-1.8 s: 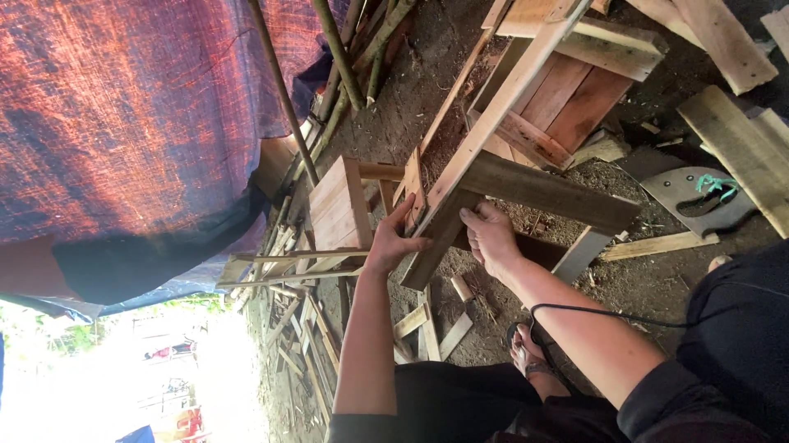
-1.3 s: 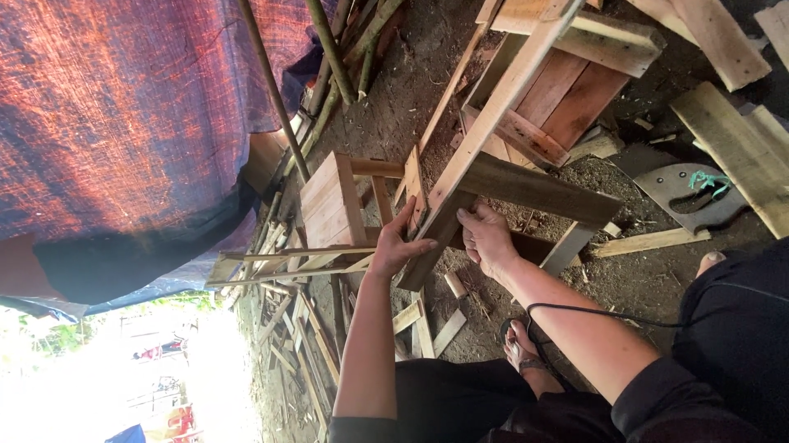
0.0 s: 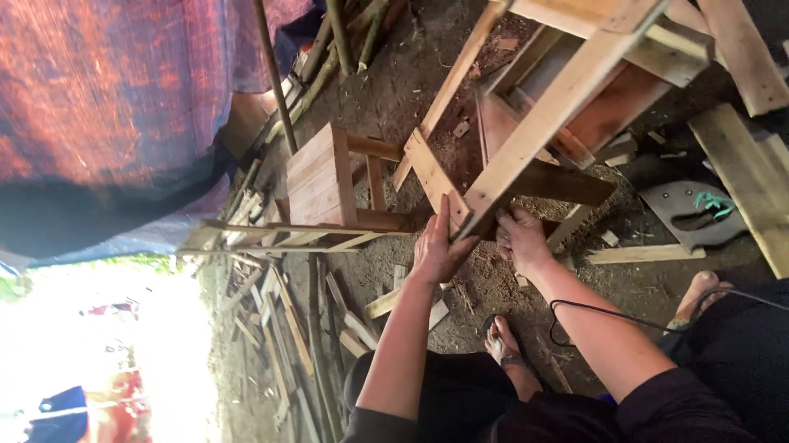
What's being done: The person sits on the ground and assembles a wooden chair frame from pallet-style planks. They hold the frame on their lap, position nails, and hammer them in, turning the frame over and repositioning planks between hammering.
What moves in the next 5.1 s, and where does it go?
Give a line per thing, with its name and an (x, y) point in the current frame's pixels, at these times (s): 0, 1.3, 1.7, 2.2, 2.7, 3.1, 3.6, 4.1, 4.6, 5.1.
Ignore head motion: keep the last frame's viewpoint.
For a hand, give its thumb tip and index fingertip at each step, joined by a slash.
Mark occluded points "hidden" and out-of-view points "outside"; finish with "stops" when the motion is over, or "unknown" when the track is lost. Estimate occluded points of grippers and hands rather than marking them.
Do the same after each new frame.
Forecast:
large pale wooden chair frame: (545, 121) (574, 118) (569, 110) (570, 98) (572, 112) (572, 117) (568, 112) (565, 109) stops
small dark wooden side frame: (549, 191) (529, 237) (533, 210) (537, 205) (536, 219) (529, 221) (522, 219) (500, 235) stops
claw hammer with dark handle: hidden hidden (782, 439) (754, 376) (719, 295) (682, 212) (561, 196) (476, 200) (458, 195) (459, 199)
translucent white plastic bag: hidden hidden hidden hidden hidden (610, 210) (516, 182) stops
right hand: (499, 209)/(501, 217) outside outside unknown

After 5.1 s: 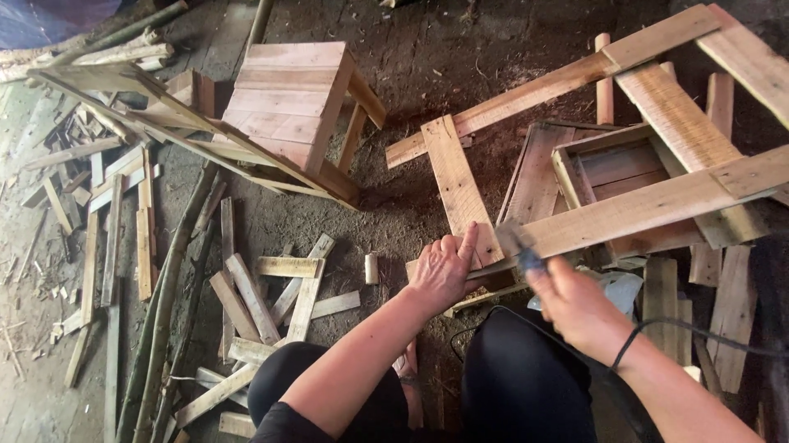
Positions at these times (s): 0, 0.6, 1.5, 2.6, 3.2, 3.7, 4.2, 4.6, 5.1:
claw hammer with dark handle: (542, 276) (540, 283) (561, 270) (552, 281) (556, 273) (561, 274) (546, 272) (547, 274) (543, 280)
right hand: (535, 273)/(542, 294) (534, 270)/(545, 295) (542, 263)/(551, 289) (534, 273)/(543, 296) (543, 263)/(547, 284) (548, 258)/(547, 284) (536, 261)/(535, 281) stops

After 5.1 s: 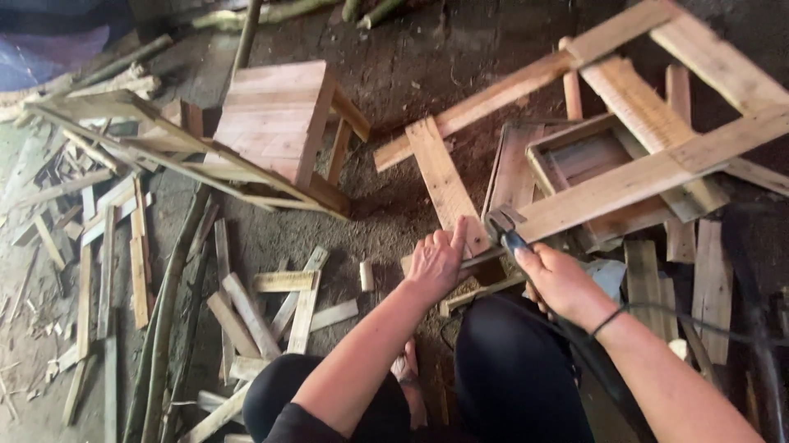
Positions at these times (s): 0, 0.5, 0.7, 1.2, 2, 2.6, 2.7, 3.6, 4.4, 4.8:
small dark wooden side frame: (491, 273) (491, 273) (493, 270) (492, 271) (493, 271) (490, 276) (493, 269) (495, 271) (490, 271) (522, 265)
claw hammer with dark handle: (524, 256) (526, 255) (534, 249) (527, 253) (528, 251) (523, 258) (531, 245) (535, 247) (525, 257) (602, 333)
left hand: (479, 262)/(461, 211) (474, 266)/(466, 210) (473, 266)/(477, 215) (475, 266)/(477, 220) (474, 265)/(479, 220) (473, 266)/(478, 222) (474, 266)/(480, 221) (473, 263)/(479, 217) (471, 263)/(475, 219) (465, 274)/(473, 221)
right hand: (523, 246)/(527, 269) (521, 249)/(530, 271) (532, 245)/(538, 265) (521, 246)/(533, 274) (522, 248)/(527, 271) (515, 250)/(522, 272) (521, 245)/(531, 267) (527, 242)/(534, 265) (519, 255)/(523, 271) (576, 334)/(581, 326)

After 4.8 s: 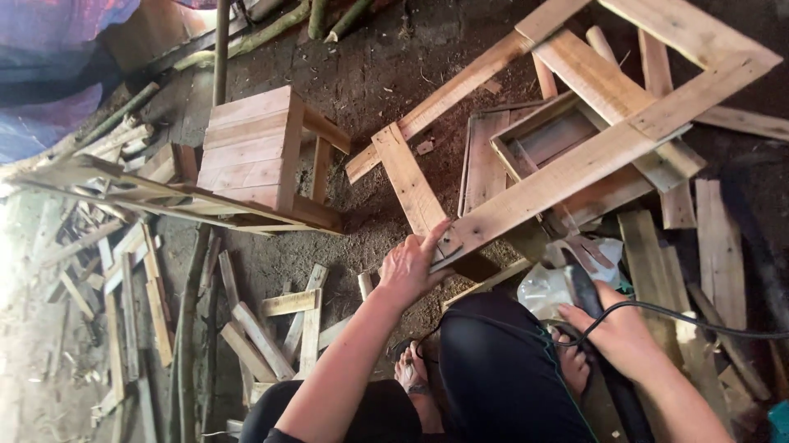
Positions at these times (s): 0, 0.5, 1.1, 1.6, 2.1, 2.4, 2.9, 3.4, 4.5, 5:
large pale wooden chair frame: (555, 183) (553, 182) (558, 172) (560, 173) (566, 156) (559, 153) (558, 156) (556, 158) (549, 162) (532, 173)
small dark wooden side frame: (503, 252) (501, 256) (499, 248) (499, 248) (497, 245) (502, 242) (502, 244) (504, 248) (502, 258) (478, 250)
claw hammer with dark handle: (589, 308) (607, 335) (609, 342) hidden hidden hidden hidden hidden hidden hidden
left hand: (450, 270)/(447, 218) (443, 264)/(434, 215) (438, 268)/(436, 217) (437, 272)/(434, 220) (433, 271)/(428, 220) (431, 272)/(427, 222) (427, 271)/(426, 223) (425, 268)/(425, 222) (432, 265)/(430, 225) (413, 253)/(416, 217)
right hand: (564, 313)/(569, 303) (594, 348)/(589, 332) (608, 357)/(622, 348) (551, 255)/(550, 248) (519, 184)/(522, 198) (516, 187)/(524, 202) (510, 190)/(521, 222) (509, 194)/(520, 214) (532, 253)/(525, 224) (514, 247)/(514, 226)

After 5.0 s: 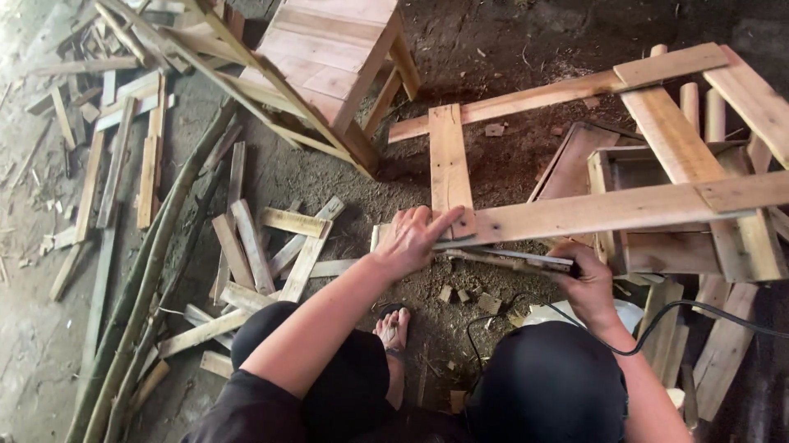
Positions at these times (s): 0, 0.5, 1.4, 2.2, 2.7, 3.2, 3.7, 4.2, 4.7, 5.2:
large pale wooden chair frame: (598, 213) (610, 222) (611, 220) (615, 226) (614, 225) (631, 224) (630, 223) (619, 226) (619, 232) (587, 233)
small dark wooden side frame: (505, 261) (503, 257) (528, 253) (528, 257) (533, 258) (535, 252) (539, 256) (532, 261) (542, 273) (526, 270)
left hand: (440, 236)/(461, 204) (432, 233)/(455, 204) (427, 231)/(458, 202) (428, 234)/(460, 202) (430, 233)/(461, 202) (432, 227)/(469, 194) (437, 232)/(467, 195) (423, 227)/(460, 198) (421, 255)/(426, 196) (405, 228)/(410, 210)
right hand: (540, 273)/(550, 254) (549, 267)/(559, 251) (594, 231)/(600, 260) (588, 233)/(594, 263) (587, 230)/(582, 253) (601, 231)/(582, 255) (602, 229)/(577, 256) (591, 236)/(570, 263) (597, 247)/(583, 258) (606, 248)/(591, 263)

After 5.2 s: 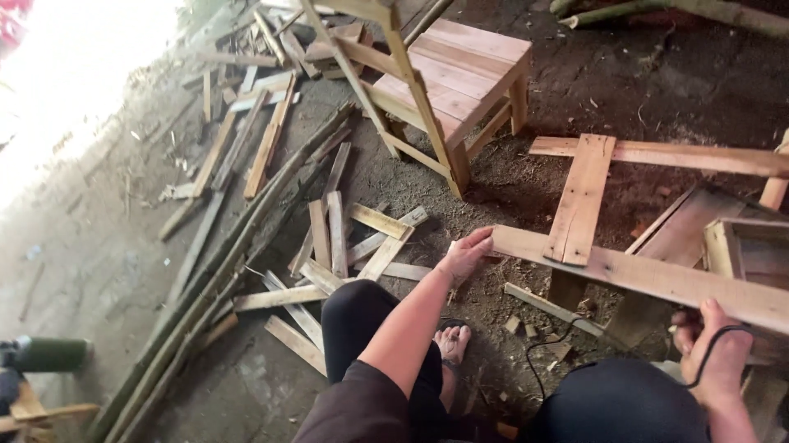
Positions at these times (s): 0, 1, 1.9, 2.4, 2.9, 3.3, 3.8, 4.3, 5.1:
large pale wooden chair frame: (690, 287) (635, 280) (697, 299) (734, 304) (738, 304) (737, 303) (733, 303) (734, 305) (740, 305)
small dark wooden side frame: (610, 310) (550, 295) (587, 306) (621, 326) (617, 319) stops
left hand: (491, 242)/(497, 227) (463, 246)/(465, 231) (470, 239)/(470, 226) (592, 300)/(632, 251) (597, 301)/(636, 263) (595, 301)/(633, 265) (599, 302)/(636, 265) (599, 304)/(637, 267) (609, 308)/(640, 269)
right hand: (709, 306)/(687, 318) (677, 295)/(666, 290) (672, 297)/(648, 313) (675, 294)/(655, 311) (649, 317)/(656, 303) (642, 315)/(651, 303) (638, 315)/(648, 302) stops

